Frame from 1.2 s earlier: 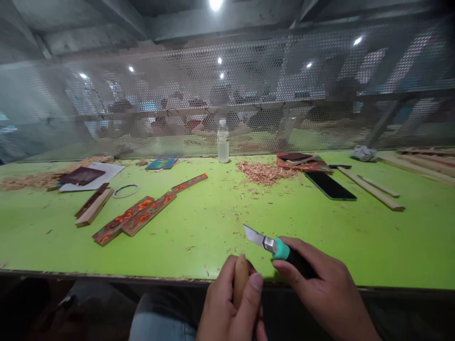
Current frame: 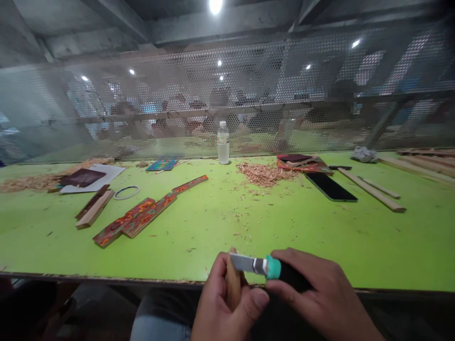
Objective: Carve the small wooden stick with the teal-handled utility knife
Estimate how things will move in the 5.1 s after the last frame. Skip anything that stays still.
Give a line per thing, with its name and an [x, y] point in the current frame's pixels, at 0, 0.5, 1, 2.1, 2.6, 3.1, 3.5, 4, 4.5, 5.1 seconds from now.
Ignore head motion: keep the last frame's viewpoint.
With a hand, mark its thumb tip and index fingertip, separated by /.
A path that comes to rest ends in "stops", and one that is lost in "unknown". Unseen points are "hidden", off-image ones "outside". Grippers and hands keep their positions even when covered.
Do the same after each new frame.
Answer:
teal and black utility knife: [272, 268] [270, 279] [272, 267] [279, 261] [274, 282] [272, 271] [277, 271] [272, 273] [287, 255] [275, 273]
small carved wooden stick: [233, 281] [239, 269] [239, 282] [237, 282] [243, 276] [241, 283] [239, 283] [240, 286] [243, 273] [241, 284]
left hand: [260, 288]/[249, 271] [263, 274]/[254, 267] [264, 278]/[254, 270] [268, 277]/[260, 282] [271, 286]/[260, 267] [266, 272]/[263, 285] [263, 284]/[257, 266] [253, 270]/[247, 267] [256, 269]/[257, 285] [261, 282]/[258, 263]
right hand: [268, 282]/[270, 264] [266, 297]/[266, 266] [270, 284]/[267, 256] [273, 279]/[271, 251] [272, 304]/[263, 266] [271, 289]/[268, 257] [271, 287]/[267, 256] [268, 290]/[265, 258] [279, 266]/[279, 249] [271, 290]/[268, 264]

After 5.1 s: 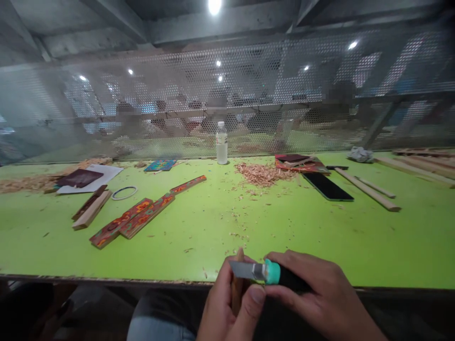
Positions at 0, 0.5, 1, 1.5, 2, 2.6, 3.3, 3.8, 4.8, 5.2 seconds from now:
teal and black utility knife: [272, 273] [272, 272] [275, 263] [271, 274] [273, 259] [274, 270] [272, 277] [269, 270] stops
small carved wooden stick: [237, 284] [237, 285] [236, 278] [236, 286] [235, 280] [237, 285] [242, 266] [234, 285] stops
left hand: [257, 281]/[255, 263] [250, 268]/[252, 277] [255, 274]/[247, 260] [258, 271]/[246, 277] [252, 270]/[245, 289] [252, 272]/[246, 281] [257, 277]/[249, 270] [248, 266]/[243, 272] [258, 275]/[247, 268] [252, 270]/[246, 276]
right hand: [267, 289]/[265, 264] [266, 286]/[268, 257] [270, 277]/[269, 255] [266, 294]/[265, 262] [269, 273]/[267, 251] [268, 286]/[267, 256] [268, 295]/[263, 264] [265, 285]/[265, 257] [269, 294]/[264, 265] [266, 290]/[265, 261]

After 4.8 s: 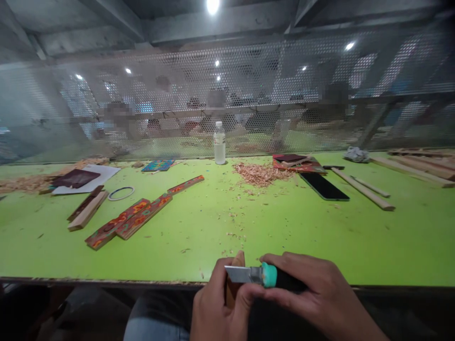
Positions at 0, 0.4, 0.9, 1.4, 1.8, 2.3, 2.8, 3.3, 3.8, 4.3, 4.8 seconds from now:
teal and black utility knife: [269, 276] [267, 273] [266, 272] [279, 247] [317, 232] [345, 221] [292, 236] [265, 196] [273, 205] [284, 196] [279, 207]
small carved wooden stick: [232, 288] [232, 287] [230, 285] [229, 279] [232, 295] [232, 292] [246, 254] [239, 218] [253, 197] [253, 196] [253, 203]
left hand: [256, 275]/[245, 268] [250, 270]/[244, 276] [246, 268]/[242, 277] [249, 268]/[237, 293] [229, 267]/[232, 328] [231, 260]/[225, 321] [267, 255]/[254, 248] [271, 195]/[248, 208] [272, 195]/[267, 206] [271, 192]/[259, 208] [271, 202]/[266, 209]
right hand: [266, 294]/[261, 265] [263, 289]/[263, 261] [261, 285]/[263, 260] [271, 258]/[272, 243] [315, 234]/[300, 245] [360, 217]/[319, 239] [284, 242]/[292, 256] [261, 203]/[265, 203] [271, 212]/[276, 213] [276, 201]/[283, 207] [271, 213]/[274, 220]

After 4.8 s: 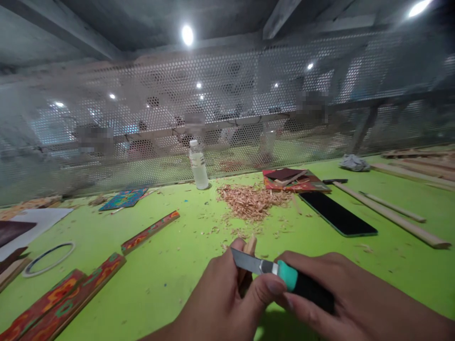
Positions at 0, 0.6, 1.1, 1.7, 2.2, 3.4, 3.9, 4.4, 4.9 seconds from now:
teal and black utility knife: [287, 276] [286, 263] [285, 269] [296, 246] [286, 272] [288, 265] [291, 248] [287, 259] [287, 256]
small carved wooden stick: [245, 271] [245, 263] [245, 266] [246, 259] [247, 270] [244, 269] [241, 255] [244, 264] [236, 253]
left hand: [273, 277]/[266, 276] [270, 258]/[259, 282] [278, 271]/[262, 282] [271, 254]/[253, 281] [278, 266]/[267, 295] [296, 276]/[280, 289] [286, 261]/[258, 280] [284, 262]/[263, 285] [273, 254]/[252, 275]
right hand: [276, 294]/[283, 300] [279, 276]/[281, 271] [275, 281]/[287, 293] [283, 261]/[293, 267] [280, 283]/[288, 286] [284, 282]/[283, 280] [280, 259]/[290, 267] [279, 269]/[283, 271] [274, 267]/[282, 271]

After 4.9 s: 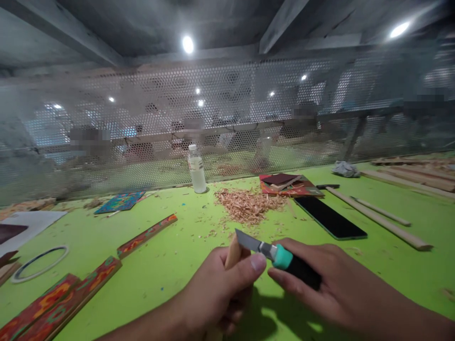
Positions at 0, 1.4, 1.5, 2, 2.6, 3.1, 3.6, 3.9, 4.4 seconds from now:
teal and black utility knife: [282, 258] [294, 234] [288, 248] [283, 260] [284, 267] [282, 265] [280, 232] [272, 232] [267, 236]
small carved wooden stick: [233, 255] [245, 263] [245, 262] [244, 268] [247, 271] [245, 269] [236, 264] [229, 268] [231, 267]
left hand: [268, 254]/[249, 277] [278, 260]/[252, 298] [286, 267]/[257, 294] [285, 264]/[275, 287] [301, 276]/[280, 279] [277, 261]/[280, 280] [239, 234]/[249, 265] [230, 236]/[245, 276] [232, 236]/[246, 292]
right hand: [270, 269]/[277, 273] [279, 246]/[279, 241] [276, 259]/[278, 259] [280, 276]/[267, 258] [276, 285]/[281, 291] [278, 279]/[272, 270] [270, 237]/[280, 249] [267, 234]/[265, 241] [264, 238]/[263, 252]

